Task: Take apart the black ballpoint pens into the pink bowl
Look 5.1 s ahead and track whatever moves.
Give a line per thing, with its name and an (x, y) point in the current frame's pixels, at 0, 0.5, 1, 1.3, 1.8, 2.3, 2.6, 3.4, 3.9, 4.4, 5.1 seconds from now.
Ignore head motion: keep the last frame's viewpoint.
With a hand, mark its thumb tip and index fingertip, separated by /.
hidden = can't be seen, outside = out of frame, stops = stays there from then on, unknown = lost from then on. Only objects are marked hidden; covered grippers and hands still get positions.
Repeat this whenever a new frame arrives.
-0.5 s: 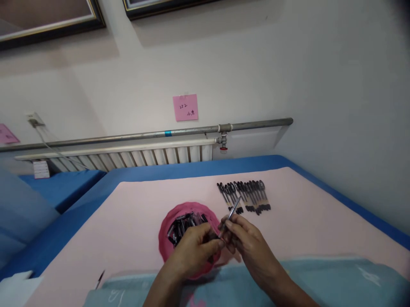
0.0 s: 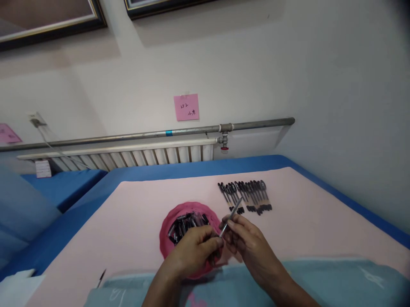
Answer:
black ballpoint pen: (231, 217) (239, 212) (215, 230) (211, 240) (207, 251) (207, 234) hidden hidden hidden hidden hidden
black ballpoint pen: (225, 196) (225, 196) (225, 196) (225, 196) (225, 196) (225, 196) (225, 196) (212, 200) (206, 243) (216, 243) (207, 242)
pen cap: hidden hidden hidden hidden hidden hidden hidden (203, 187) (194, 219) (165, 219) hidden
left hand: (223, 239)/(216, 248) (198, 225)/(192, 234) (200, 216)/(199, 225) (202, 212)/(199, 219) (180, 202)/(178, 207) (186, 213)/(182, 220) (183, 212)/(183, 215) (188, 206)/(187, 215) (196, 208)/(190, 218) (169, 206)/(165, 217) (195, 212)/(193, 219)
right hand: (226, 220)/(226, 224) (235, 211)/(234, 215) (213, 236)/(218, 246) (210, 245)/(214, 252) (210, 263)/(209, 266) (209, 236)/(205, 234) (217, 222)/(216, 227) (222, 208)/(218, 206) (219, 259)/(216, 259) (223, 256)/(221, 254) (216, 255)/(213, 256)

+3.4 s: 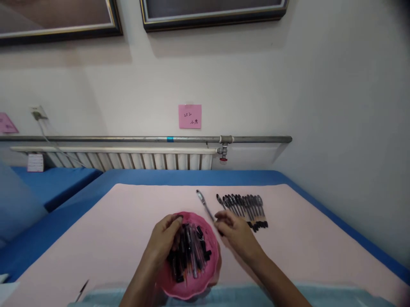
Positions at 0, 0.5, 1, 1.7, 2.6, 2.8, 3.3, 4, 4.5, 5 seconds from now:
black ballpoint pen: (209, 212) (202, 260) (212, 261) (203, 259) (206, 262) (207, 262) (209, 268) (211, 273) (217, 271) (211, 275)
pen cap: (201, 197) (189, 231) (159, 228) hidden hidden hidden hidden hidden hidden hidden
left hand: (184, 216)/(182, 225) (192, 219)/(185, 229) (164, 214)/(159, 227) (191, 223)/(188, 231) (190, 220)/(189, 225) (191, 221)/(192, 225) (194, 223)/(193, 228) (191, 220)/(184, 228) (176, 231)/(171, 238) (207, 232)/(199, 243)
right hand: (218, 221)/(213, 218) (212, 277)/(209, 276) (216, 273)/(214, 272) (209, 272)/(206, 273) (204, 261)/(206, 266) (207, 252)/(203, 264) (205, 257)/(205, 262) (202, 275)/(204, 265) (206, 265)/(210, 261) (204, 269)/(205, 270)

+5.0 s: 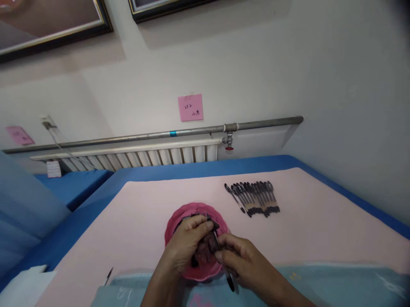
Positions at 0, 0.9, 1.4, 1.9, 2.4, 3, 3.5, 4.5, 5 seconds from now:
black ballpoint pen: (222, 258) (216, 249) (234, 225) (238, 222) (239, 223) (237, 223) (223, 230) hidden hidden
black ballpoint pen: (235, 198) (235, 198) (235, 198) (235, 198) (235, 198) (235, 198) (235, 198) (227, 199) (204, 235)
pen cap: hidden hidden hidden hidden hidden hidden hidden (218, 187) (191, 207)
left hand: (216, 220)/(210, 231) (191, 205)/(184, 219) (221, 241)/(217, 244) (229, 241)/(227, 254) (229, 238)/(229, 256) (231, 243)/(225, 249) unknown
right hand: (217, 254)/(218, 256) (222, 265)/(224, 262) (227, 224)/(234, 231) (229, 221)/(232, 224) (230, 220)/(234, 225) (229, 221)/(232, 225) (220, 234)/(217, 221) (237, 208)/(230, 202) (210, 241)/(210, 247)

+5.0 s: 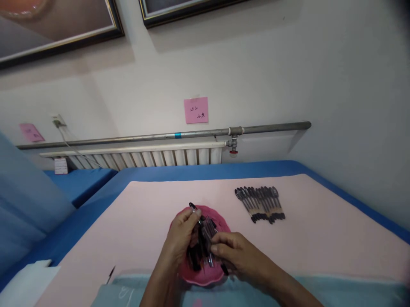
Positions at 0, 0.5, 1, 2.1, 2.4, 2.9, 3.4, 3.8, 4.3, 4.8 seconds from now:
black ballpoint pen: (209, 239) (227, 246) (222, 250) (225, 255) (224, 256) (225, 257) (230, 258) (230, 250) (226, 253) (230, 250)
pen cap: (195, 210) (176, 219) hidden hidden hidden hidden hidden hidden hidden hidden
left hand: (200, 206)/(193, 219) (188, 219)/(184, 226) (205, 213)/(203, 220) (207, 212)/(201, 222) (207, 213)/(203, 223) (208, 214)/(202, 223) (194, 206)/(185, 220) (196, 221)/(195, 223) (215, 217)/(207, 228) (191, 216)/(187, 222)
right hand: (214, 246)/(214, 252) (223, 243)/(225, 248) (220, 250)/(224, 259) (218, 246)/(219, 254) (219, 245)/(215, 250) (218, 253)/(218, 246) (217, 264)/(224, 257) (221, 249)/(225, 249) (217, 254)/(218, 252) (223, 243)/(226, 246)

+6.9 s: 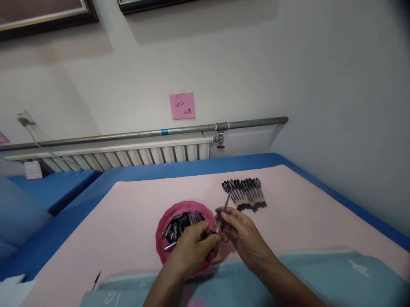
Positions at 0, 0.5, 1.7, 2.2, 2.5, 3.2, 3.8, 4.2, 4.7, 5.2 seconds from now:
black ballpoint pen: (224, 215) (226, 213) hidden (203, 232) hidden hidden hidden hidden hidden hidden
black ballpoint pen: (231, 195) (231, 195) (231, 195) (231, 195) (231, 195) (203, 219) (210, 240) (211, 237) (201, 241) (200, 240)
pen cap: hidden hidden hidden hidden hidden (189, 204) (157, 209) hidden hidden hidden
left hand: (222, 234)/(215, 242) (184, 220)/(176, 230) (176, 201)/(172, 207) (190, 211)/(184, 219) (184, 207)/(181, 213) (188, 203)/(186, 213) (163, 198)/(161, 210) (179, 215)/(177, 222) (189, 208)/(187, 214) (188, 206)/(186, 213)

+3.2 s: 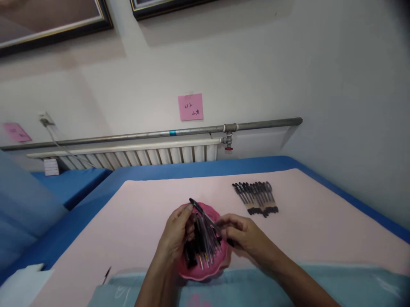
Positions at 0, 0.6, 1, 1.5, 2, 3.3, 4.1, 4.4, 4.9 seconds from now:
black ballpoint pen: (212, 223) (220, 244) (220, 241) (212, 244) (211, 243) (215, 251) (220, 258) (219, 252) (217, 252)
pen cap: (196, 206) (165, 210) hidden hidden hidden hidden hidden hidden hidden
left hand: (195, 205)/(193, 214) (171, 199)/(169, 210) (187, 216)/(184, 224) (196, 210)/(195, 216) (196, 208)/(193, 214) (198, 211)/(195, 219) (188, 205)/(180, 218) (197, 214)/(192, 222) (202, 211)/(196, 220)
right hand: (223, 228)/(216, 224) (222, 246)/(219, 249) (220, 240)/(219, 243) (212, 247)/(211, 250) (211, 239)/(208, 250) (209, 250)/(210, 244) (212, 252)/(214, 248) (213, 244)/(213, 243) (209, 248)/(210, 248)

